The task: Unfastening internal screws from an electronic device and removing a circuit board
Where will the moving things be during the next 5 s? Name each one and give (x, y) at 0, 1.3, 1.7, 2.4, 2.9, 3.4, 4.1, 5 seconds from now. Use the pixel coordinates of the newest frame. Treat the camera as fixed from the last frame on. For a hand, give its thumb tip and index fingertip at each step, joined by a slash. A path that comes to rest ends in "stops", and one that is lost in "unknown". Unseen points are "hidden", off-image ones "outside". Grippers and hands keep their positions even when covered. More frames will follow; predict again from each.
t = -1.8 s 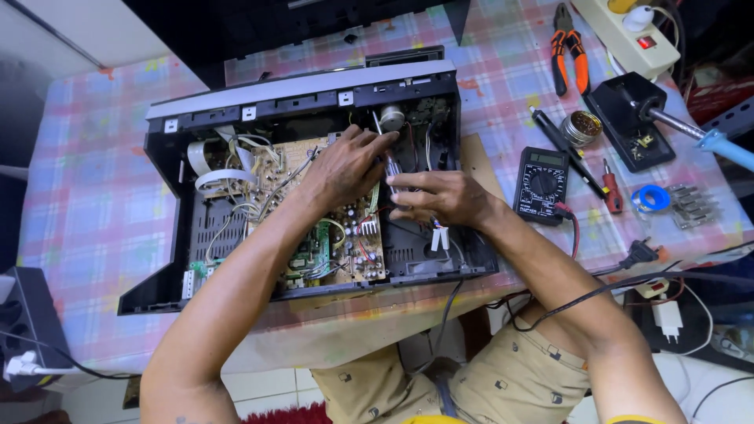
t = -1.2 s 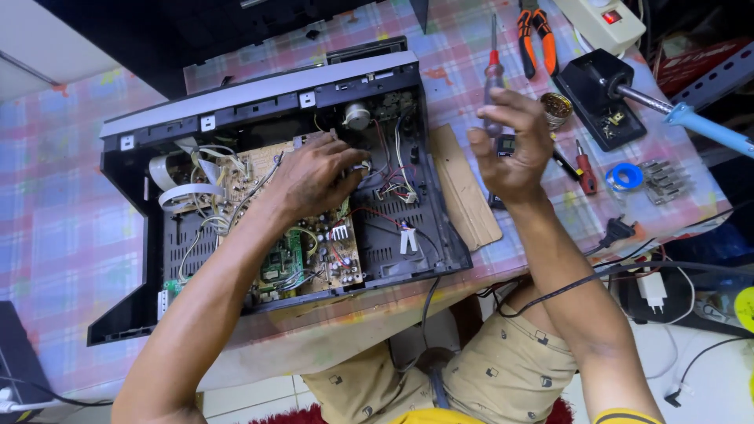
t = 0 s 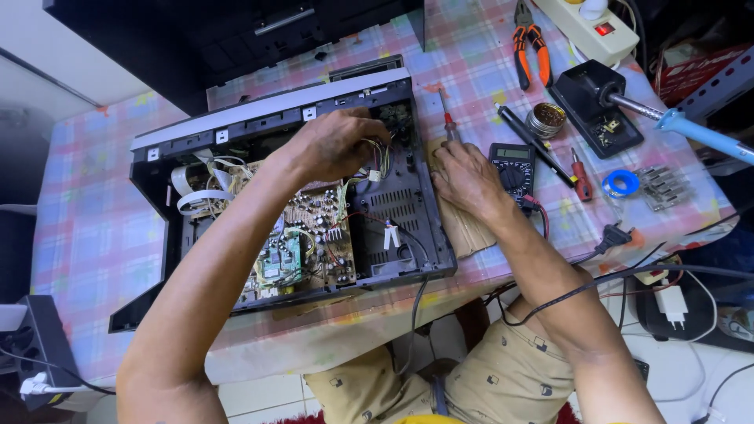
wire bundle with white connector: (377, 163) (364, 136) (359, 147) (391, 161) (427, 145) (409, 179) (396, 153) (423, 107)
left hand: (365, 148)/(386, 147) (357, 140)/(361, 120) (343, 170)/(361, 133) (354, 195)/(382, 150) (375, 228)/(385, 223) (383, 233)/(386, 223) (310, 186)/(308, 141) (323, 192)/(311, 136)
right hand: (438, 181)/(439, 161) (402, 203)/(397, 200) (392, 207)/(387, 198) (406, 171)/(401, 155) (437, 147)/(432, 130) (445, 155)/(430, 144) (396, 198)/(389, 195) (407, 118)/(405, 85)

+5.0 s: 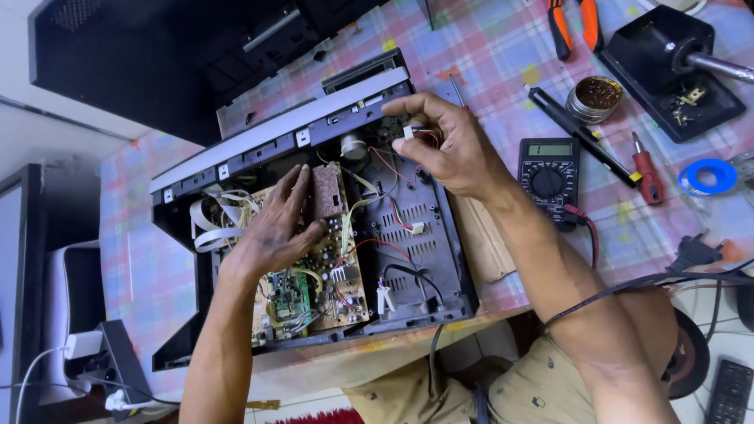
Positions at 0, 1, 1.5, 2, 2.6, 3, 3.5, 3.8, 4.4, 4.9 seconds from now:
wire bundle with white connector: (413, 133) (378, 190) (364, 188) (359, 186) (354, 186) (354, 186) (355, 184) (352, 187) (354, 187) (359, 191)
right hand: (399, 144)/(391, 104) (357, 195)/(345, 177) (357, 189)/(345, 182) (360, 189)/(350, 179) (350, 188)/(344, 180) (349, 185)/(343, 181) (354, 186)/(346, 180) (353, 187)/(346, 182) (350, 191)/(343, 180) (360, 190)/(341, 181)

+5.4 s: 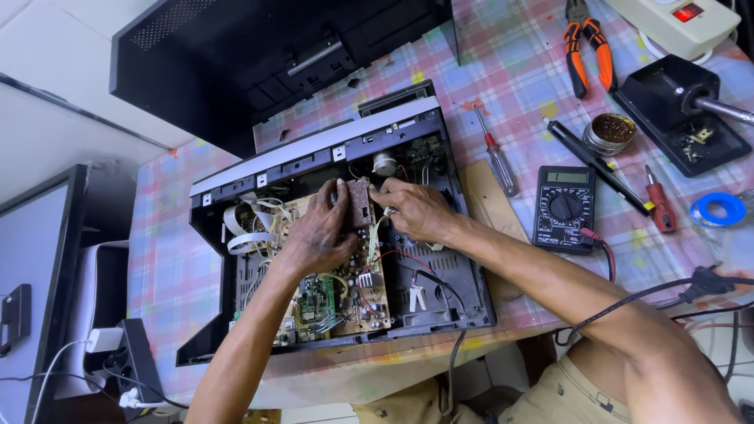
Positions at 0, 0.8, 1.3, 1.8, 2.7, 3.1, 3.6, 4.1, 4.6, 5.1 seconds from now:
wire bundle with white connector: (388, 211) (390, 205) (395, 212) (392, 209) (384, 215) (379, 222) (381, 234) (383, 226) (381, 237) (385, 211)
left hand: (353, 241)/(341, 184) (350, 241)/(339, 185) (378, 237)/(337, 183) (383, 239)/(339, 180) (402, 252)/(340, 176) (406, 252)/(342, 174) (401, 255)/(343, 176) stops
right hand: (388, 214)/(372, 201) (383, 219)/(379, 200) (384, 227)/(389, 203) (376, 217)/(380, 197) (381, 215)/(374, 210) (382, 221)/(374, 222) (375, 225)/(379, 230) (370, 228)/(375, 227) (374, 237)/(383, 229) (390, 235)/(386, 230)

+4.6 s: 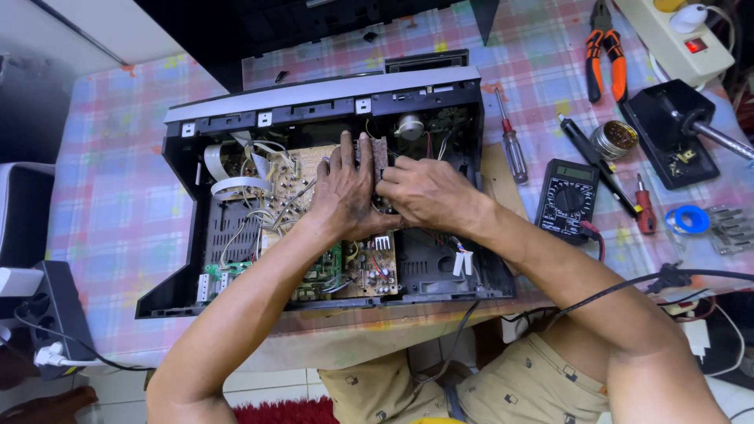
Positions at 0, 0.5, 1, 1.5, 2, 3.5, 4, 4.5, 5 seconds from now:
wire bundle with white connector: (386, 205) (403, 186) (435, 186) stops
black digital multimeter: (567, 200) (567, 200) (567, 200) (567, 200) (567, 200) (567, 200) (567, 200) (590, 195) (594, 196)
left hand: (410, 225)/(362, 138) (419, 222)/(364, 138) (395, 196)/(367, 137) (392, 196)/(366, 136) (409, 184)/(413, 165) (432, 212)/(437, 187) (406, 328)/(384, 297) (435, 304)/(426, 290) (443, 269)/(403, 259)
right hand: (385, 203)/(395, 196) (408, 202)/(404, 197) (472, 169)/(468, 156) (448, 212)/(449, 197) (451, 209)/(447, 197) (504, 165)/(503, 146) (478, 180)/(475, 165) (478, 180)/(475, 167) (483, 179)/(487, 163)

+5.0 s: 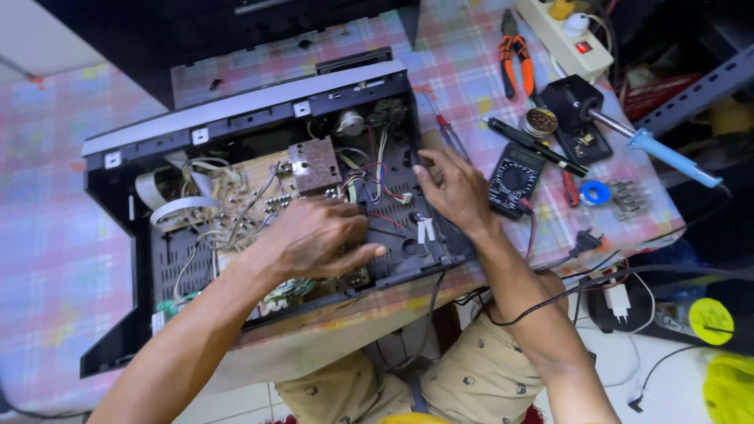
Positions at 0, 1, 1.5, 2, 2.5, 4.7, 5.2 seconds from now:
open black electronic device chassis: (269, 212) (269, 212) (269, 212) (275, 196) (269, 197) (266, 210) (266, 210)
brown cardboard piece: (434, 144) (434, 144) (454, 209) (431, 189) (429, 195) (424, 202) (424, 202)
left hand: (383, 253)/(347, 249) (350, 210)/(318, 220) (382, 303)/(355, 263) (361, 275)/(351, 269) (354, 280)/(343, 279) (383, 210)/(356, 211) (347, 184)/(363, 158)
right hand: (418, 170)/(419, 155) (476, 140)/(465, 118) (423, 171)/(415, 150) (420, 182)/(406, 159) (432, 176)/(420, 166) (429, 180)/(420, 173) (416, 172)/(410, 159)

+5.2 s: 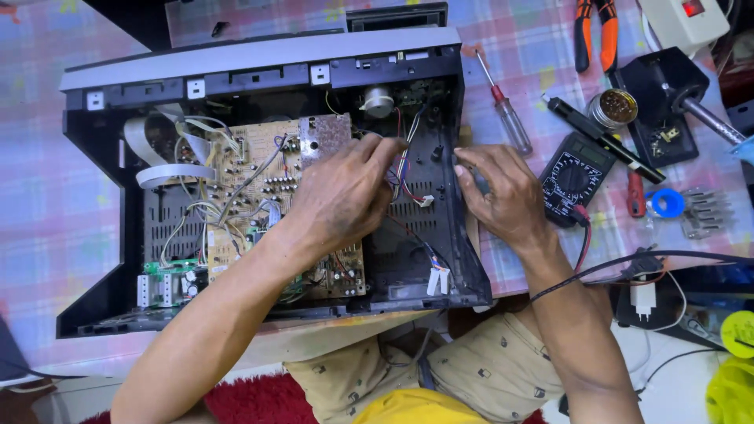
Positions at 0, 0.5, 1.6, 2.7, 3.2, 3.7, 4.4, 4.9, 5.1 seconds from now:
small power supply circuit board: hidden hidden hidden hidden hidden hidden hidden (419, 330) (424, 371)
left hand: (376, 184)/(397, 153) (384, 197)/(392, 170) (361, 183)/(390, 147) (341, 176)/(370, 132) (355, 186)/(383, 153) (360, 180)/(390, 162) (346, 170)/(367, 157) (350, 184)/(370, 167) (359, 188)/(387, 162)
right hand: (459, 170)/(453, 154) (463, 170)/(459, 157) (429, 203)/(426, 186) outside/(431, 420) (517, 314)/(516, 312) unknown

